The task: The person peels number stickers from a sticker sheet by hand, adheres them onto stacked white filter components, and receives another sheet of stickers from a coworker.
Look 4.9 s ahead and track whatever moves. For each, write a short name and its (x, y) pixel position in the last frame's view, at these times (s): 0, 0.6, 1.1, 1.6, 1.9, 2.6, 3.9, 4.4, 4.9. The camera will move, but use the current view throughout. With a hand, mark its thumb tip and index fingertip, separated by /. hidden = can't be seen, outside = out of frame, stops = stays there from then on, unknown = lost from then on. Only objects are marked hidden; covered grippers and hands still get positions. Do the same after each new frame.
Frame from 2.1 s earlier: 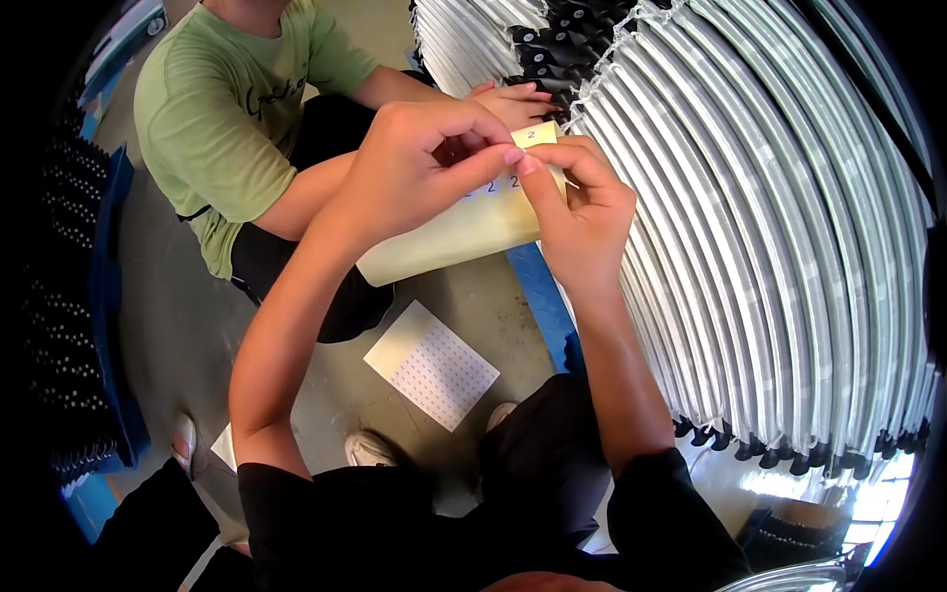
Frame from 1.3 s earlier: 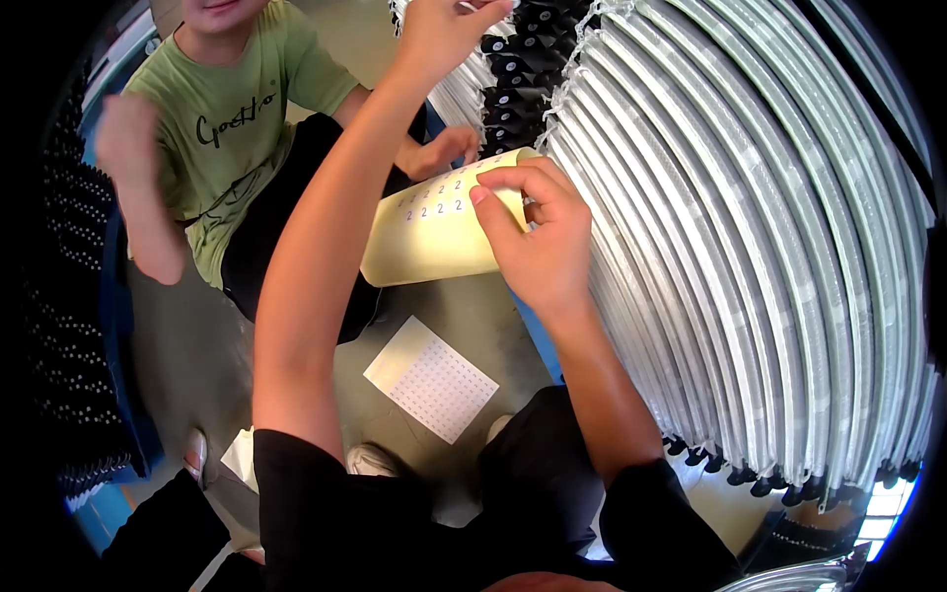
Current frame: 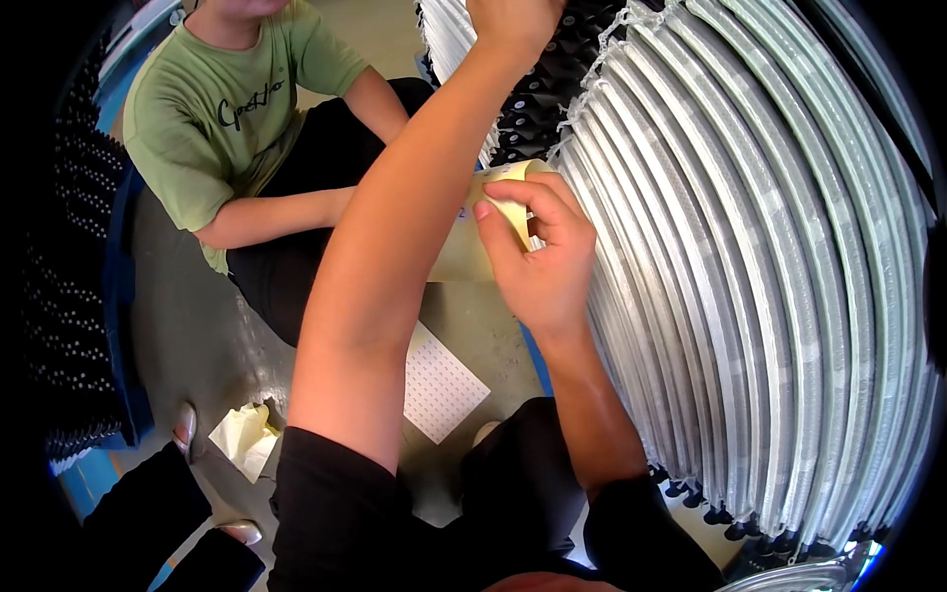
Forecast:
yellow number sticker sheet: (476, 237) (436, 226) (433, 241) (414, 265) (424, 267) (432, 301) (393, 283) (427, 246) (434, 247)
small round number sticker: hidden hidden hidden hidden hidden hidden (458, 198) (458, 179) (467, 176)
left hand: outside (451, 132)/(449, 129) (424, 214)/(425, 193) (420, 220)/(419, 198) (427, 219)/(427, 205) (443, 234)/(443, 206) (420, 208)/(422, 195) (443, 181)/(443, 165) (454, 181)/(451, 178)
right hand: (487, 210)/(493, 192) (494, 201)/(508, 161) (452, 196)/(467, 141) (451, 201)/(479, 146) (461, 203)/(486, 149) (470, 201)/(490, 161) (465, 195)/(458, 191) (461, 191)/(461, 173) (470, 193)/(470, 173)

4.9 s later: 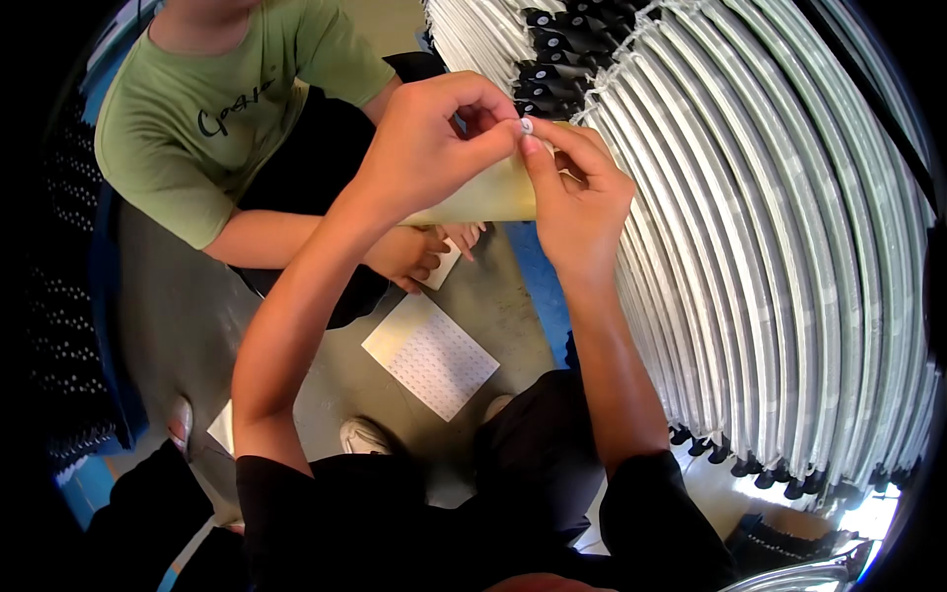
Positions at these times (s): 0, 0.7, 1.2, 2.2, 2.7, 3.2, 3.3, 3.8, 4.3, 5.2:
yellow number sticker sheet: (488, 195) (525, 153) (524, 169) (491, 196) (415, 400) outside hidden hidden hidden hidden
left hand: (514, 129)/(507, 127) outside outside (467, 108)/(455, 122) (351, 430)/(322, 398) unknown
right hand: (528, 142)/(528, 123) (555, 143)/(560, 123) (556, 137)/(561, 116) (528, 201)/(519, 181) (549, 442)/(534, 387) outside/(765, 537) unknown

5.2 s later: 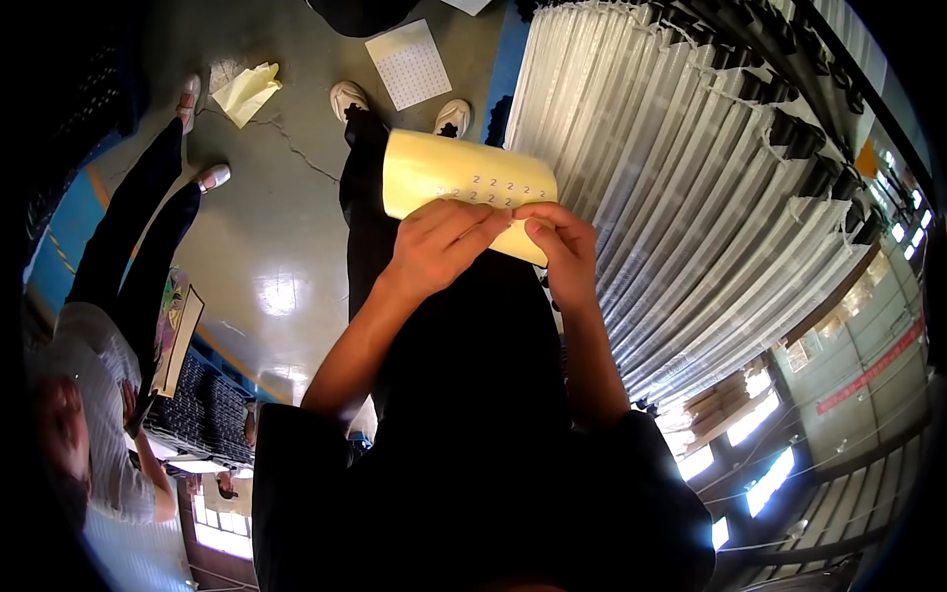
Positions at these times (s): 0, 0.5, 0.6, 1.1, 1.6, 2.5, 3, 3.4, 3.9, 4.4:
yellow number sticker sheet: (471, 184) (479, 195) (489, 180) (532, 146) (550, 132) (546, 176) stops
small round number sticker: hidden hidden (533, 223) (544, 203) (555, 189) hidden hidden hidden hidden hidden
left hand: (488, 228)/(501, 212) (505, 238)/(524, 220) (514, 232)/(526, 214) (538, 208)/(532, 205) (545, 192)/(544, 190) outside stops
right hand: (523, 225)/(517, 214) (533, 225)/(527, 228) (536, 224)/(530, 224) (549, 208)/(550, 203) (557, 202)/(560, 190) (558, 223)/(560, 209) (557, 221)/(559, 207) (555, 222)/(558, 206) (553, 226)/(556, 207) (549, 233)/(554, 213)

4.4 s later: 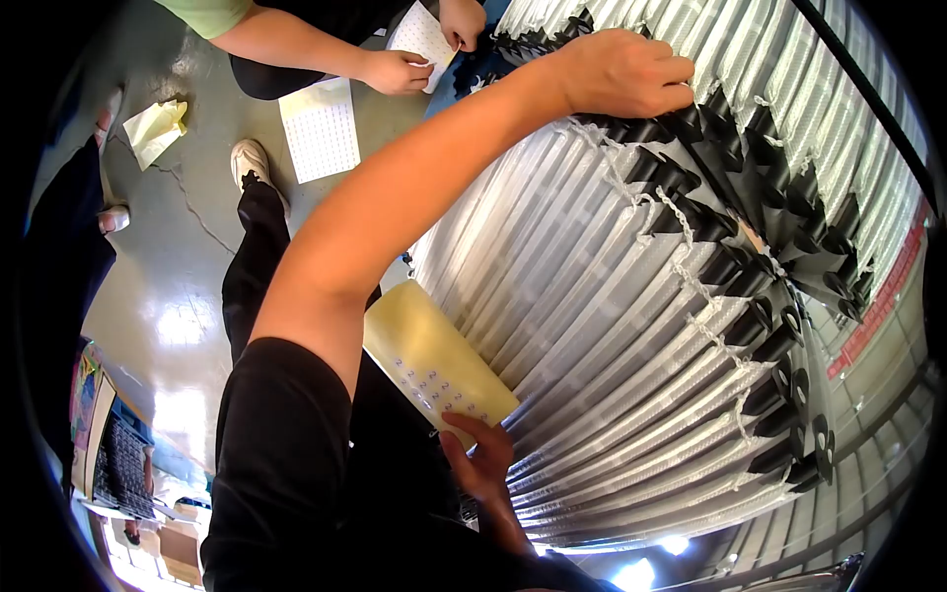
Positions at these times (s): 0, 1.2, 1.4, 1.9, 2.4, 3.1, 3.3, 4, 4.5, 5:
yellow number sticker sheet: (436, 363) (443, 366) (443, 366) (440, 365) (434, 369) (426, 392) (423, 393) (385, 479) outside outside
left hand: (667, 101)/(659, 91) (667, 110)/(662, 93) (669, 110)/(663, 94) (680, 103)/(668, 74) (679, 104)/(666, 76) (673, 104)/(661, 69) (594, 97)/(578, 77) (364, 540)/(364, 542) outside outside
right hand: (441, 435)/(448, 416) (449, 441)/(460, 421) (450, 442)/(459, 420) (449, 441)/(458, 418) (445, 451)/(455, 431) (429, 465)/(438, 445) (434, 474)/(443, 455) (421, 514)/(438, 497) outside outside

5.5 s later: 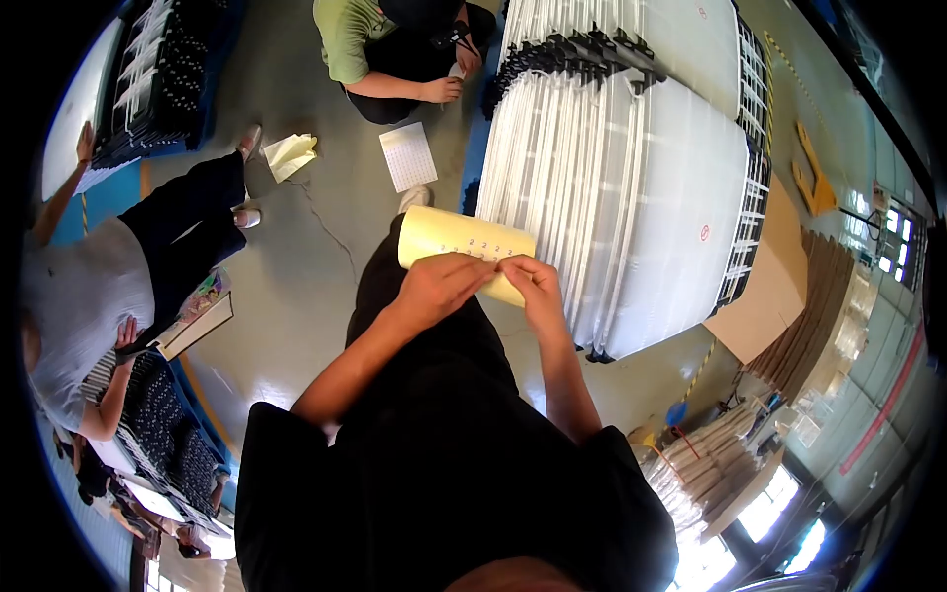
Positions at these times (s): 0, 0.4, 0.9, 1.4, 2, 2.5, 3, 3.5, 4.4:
yellow number sticker sheet: (466, 246) (477, 213) (460, 186) (496, 207) (566, 198) (569, 192) (570, 191) (570, 204) (570, 204)
left hand: (483, 273)/(485, 264) (481, 248)/(498, 235) (458, 219)/(459, 210) (460, 155)/(460, 153) (540, 56)/(539, 54) stops
right hand: (502, 269)/(496, 264) (508, 254)/(506, 248) (483, 221)/(485, 219) (514, 232)/(517, 221) (565, 241)/(573, 212) (564, 233)/(574, 211) (564, 221)/(576, 207) (561, 233)/(579, 215) (561, 232)/(576, 219)

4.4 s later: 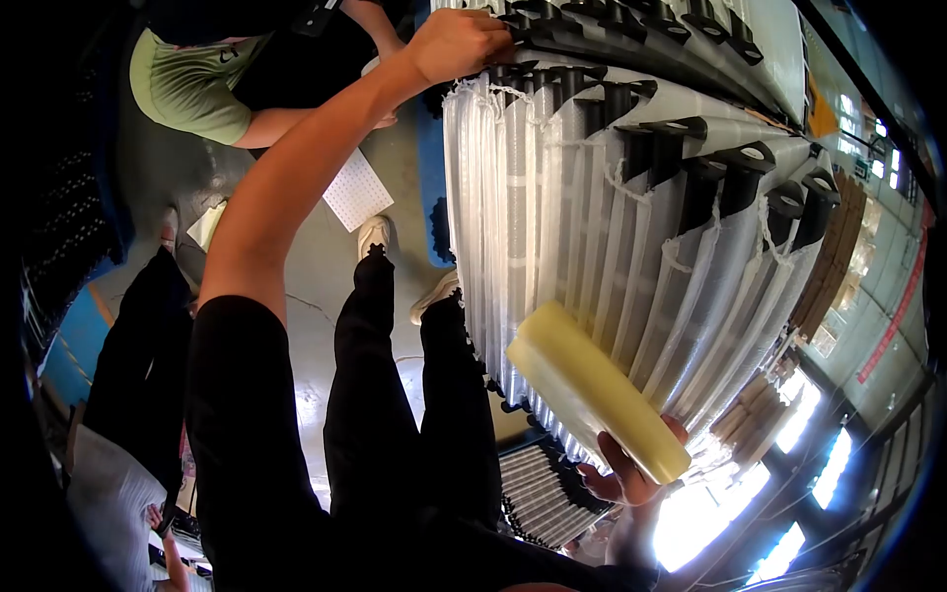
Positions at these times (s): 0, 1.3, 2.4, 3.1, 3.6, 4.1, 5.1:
yellow number sticker sheet: (595, 394) (593, 399) (514, 487) (504, 584) outside outside (501, 591)
left hand: (503, 51)/(499, 46) (510, 40)/(485, 44) (395, 413)/(406, 397) outside/(430, 577) outside outside (453, 573)/(460, 554)
right hand: (581, 461)/(605, 438) (574, 462)/(599, 438) (535, 519)/(537, 515) (544, 579)/(573, 562) outside outside outside

